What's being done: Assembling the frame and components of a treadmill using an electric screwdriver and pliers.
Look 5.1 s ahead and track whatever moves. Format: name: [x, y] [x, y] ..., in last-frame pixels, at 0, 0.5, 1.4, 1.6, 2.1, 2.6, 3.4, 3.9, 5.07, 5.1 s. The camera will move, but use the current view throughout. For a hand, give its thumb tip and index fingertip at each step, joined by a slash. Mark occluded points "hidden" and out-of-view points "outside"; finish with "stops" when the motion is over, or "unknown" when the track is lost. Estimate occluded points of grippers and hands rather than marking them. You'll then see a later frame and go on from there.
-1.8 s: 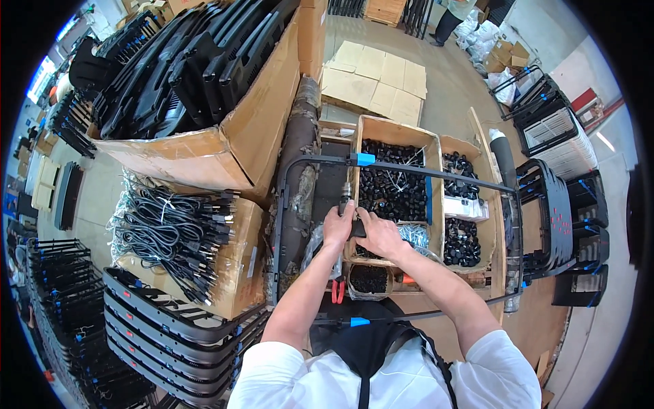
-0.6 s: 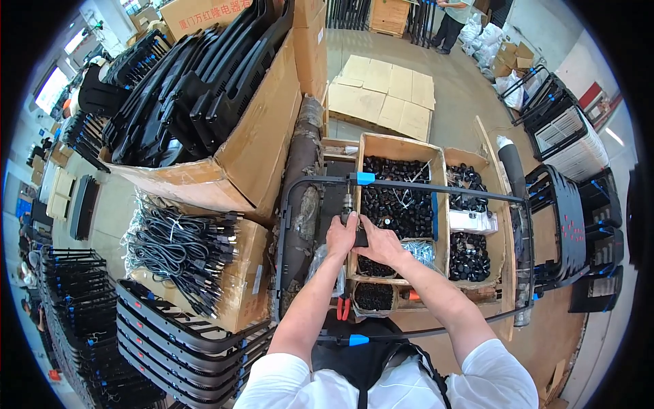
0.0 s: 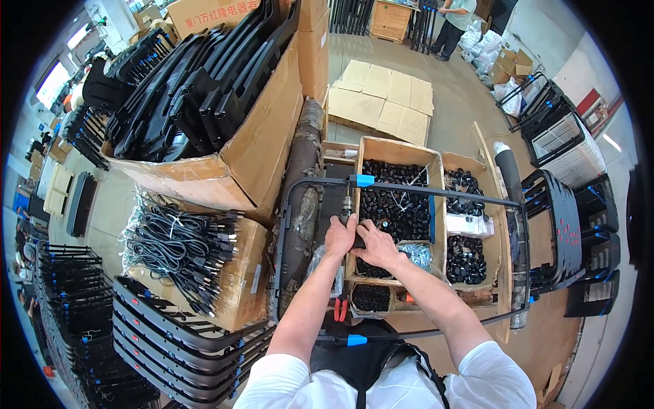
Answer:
black pneumatic drill: [350, 223] [350, 227] [363, 228] [363, 228] [364, 225] [364, 221] [364, 220] [364, 222] [337, 365] [336, 365]
left hand: [354, 215]/[337, 221] [354, 219]/[335, 224] [368, 226]/[350, 226] [369, 224]/[350, 224] [369, 224]/[349, 222] [369, 220]/[350, 216] [371, 220]/[352, 217] [372, 224]/[352, 222] [341, 361]/[339, 363] [340, 360]/[338, 363]
right hand: [354, 252]/[360, 233] [354, 256]/[359, 237] [371, 258]/[376, 236] [370, 256]/[377, 234] [372, 253]/[378, 229] [369, 250]/[376, 221] [370, 251]/[373, 231] [371, 256]/[374, 235] [352, 386]/[350, 369] [350, 386]/[349, 369]

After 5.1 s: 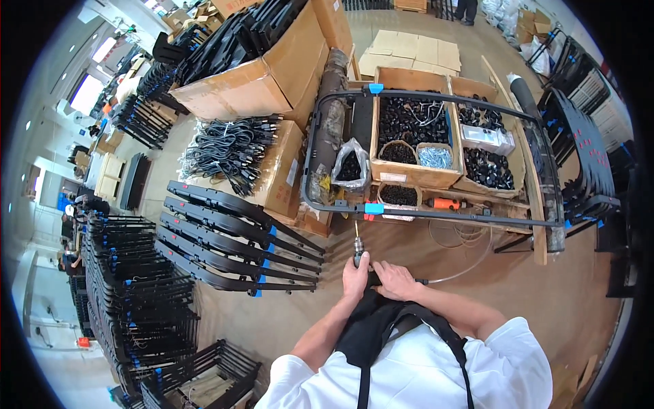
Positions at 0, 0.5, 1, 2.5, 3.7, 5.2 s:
black pneumatic drill: [362, 261] [362, 258] [362, 253] [359, 257] [373, 249] [421, 271]
left hand: [366, 253]/[365, 262] [366, 248]/[362, 257] [368, 244]/[361, 252] [366, 251]/[360, 257] [379, 242]/[369, 249] [409, 270]/[406, 267]
right hand: [376, 289]/[375, 265] [370, 285]/[375, 263] [370, 282]/[377, 259] [370, 289]/[372, 270] [381, 279]/[388, 251] [418, 294]/[427, 275]

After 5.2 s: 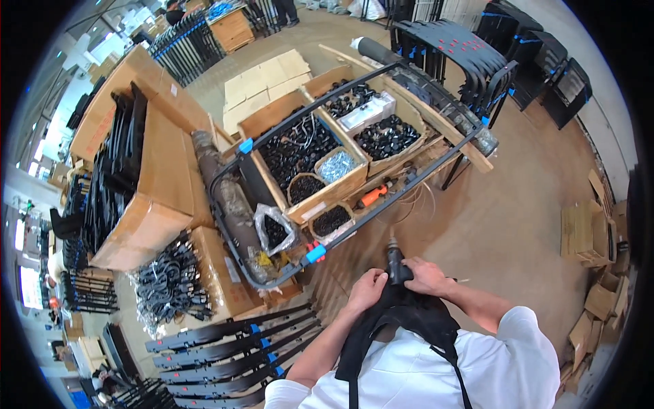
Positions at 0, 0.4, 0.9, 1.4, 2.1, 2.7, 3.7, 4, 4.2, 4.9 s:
black pneumatic drill: [395, 266] [429, 188] [424, 174] hidden hidden [433, 174] stops
black threaded leveling foot: hidden hidden hidden [371, 139] [390, 65] stops
black threaded leveling foot: hidden hidden hidden [400, 136] [399, 129] [453, 131] [481, 137] stops
left hand: [385, 274]/[381, 273] [391, 183]/[389, 183] [365, 159]/[358, 154] [374, 132]/[372, 140] [392, 66]/[388, 64] [387, 65]/[390, 61] [389, 64]/[391, 64] stops
right hand: [408, 285]/[403, 265] [433, 199]/[437, 182] [433, 180]/[432, 168] [404, 141]/[405, 143] [402, 133]/[398, 130] [455, 136]/[450, 129] [484, 143]/[481, 135] [481, 143]/[481, 139] [479, 138]/[482, 135] [478, 138]/[484, 134]

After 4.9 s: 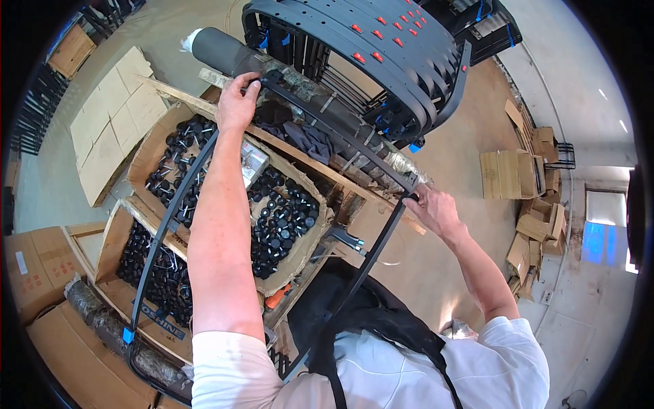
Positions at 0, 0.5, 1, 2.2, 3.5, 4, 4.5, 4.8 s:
left hand: [253, 84]/[253, 75] [254, 81]/[251, 72] [253, 81]/[253, 73] [257, 83]/[255, 76] [255, 83]/[253, 75] [254, 84]/[254, 72] [253, 85]/[231, 63] [244, 76]/[215, 66]
right hand: [409, 202]/[417, 188] [409, 205]/[420, 196] [415, 206]/[415, 194] [414, 202]/[426, 195] [425, 208]/[426, 202] [420, 207]/[428, 200] [408, 197]/[423, 204] [405, 198]/[419, 204]

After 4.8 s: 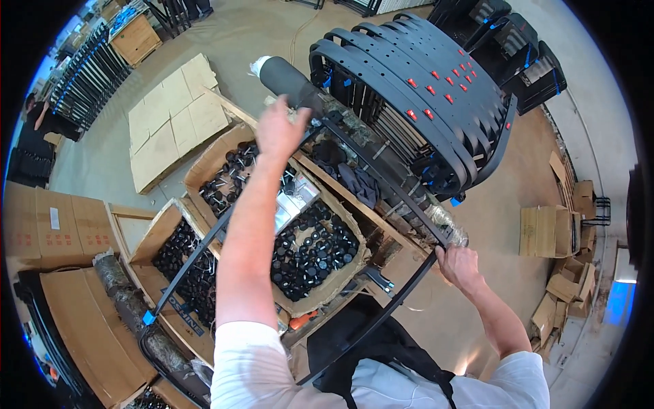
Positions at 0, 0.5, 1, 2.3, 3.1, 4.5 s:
black threaded leveling foot: [309, 122] [323, 119] [316, 120] [333, 119] [316, 129] [316, 129]
left hand: [308, 112]/[282, 97] [324, 113]/[307, 108] [322, 130]/[315, 110] [333, 119]/[323, 109] [272, 125]/[265, 126] [291, 272]/[287, 257]
right hand: [439, 249]/[452, 257] [440, 251]/[452, 259] [435, 250]/[448, 257] [443, 248]/[455, 255] [444, 250]/[456, 257] [291, 265]/[291, 250]

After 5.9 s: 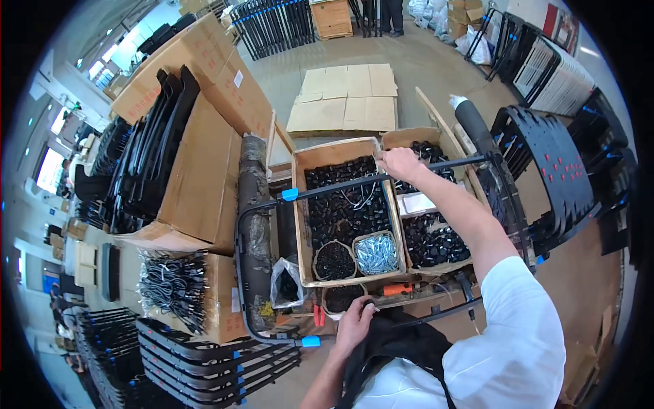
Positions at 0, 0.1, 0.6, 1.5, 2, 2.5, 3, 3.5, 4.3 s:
black threaded leveling foot: [368, 305] [376, 311] [399, 319] [414, 318] stops
left hand: [371, 306]/[369, 298] [378, 314]/[375, 305] [401, 326]/[398, 313] [419, 326]/[424, 314] [422, 323]/[426, 316] [419, 325]/[421, 313] [425, 323]/[428, 310] [418, 322]/[422, 308] [424, 326]/[425, 312]
right hand: [381, 164]/[388, 163] [378, 167]/[387, 165] [371, 161]/[370, 154] [384, 169]/[384, 167] [379, 174]/[386, 165] [374, 170]/[383, 163] [386, 169]/[387, 161] [378, 168]/[388, 163] [391, 181]/[396, 166]

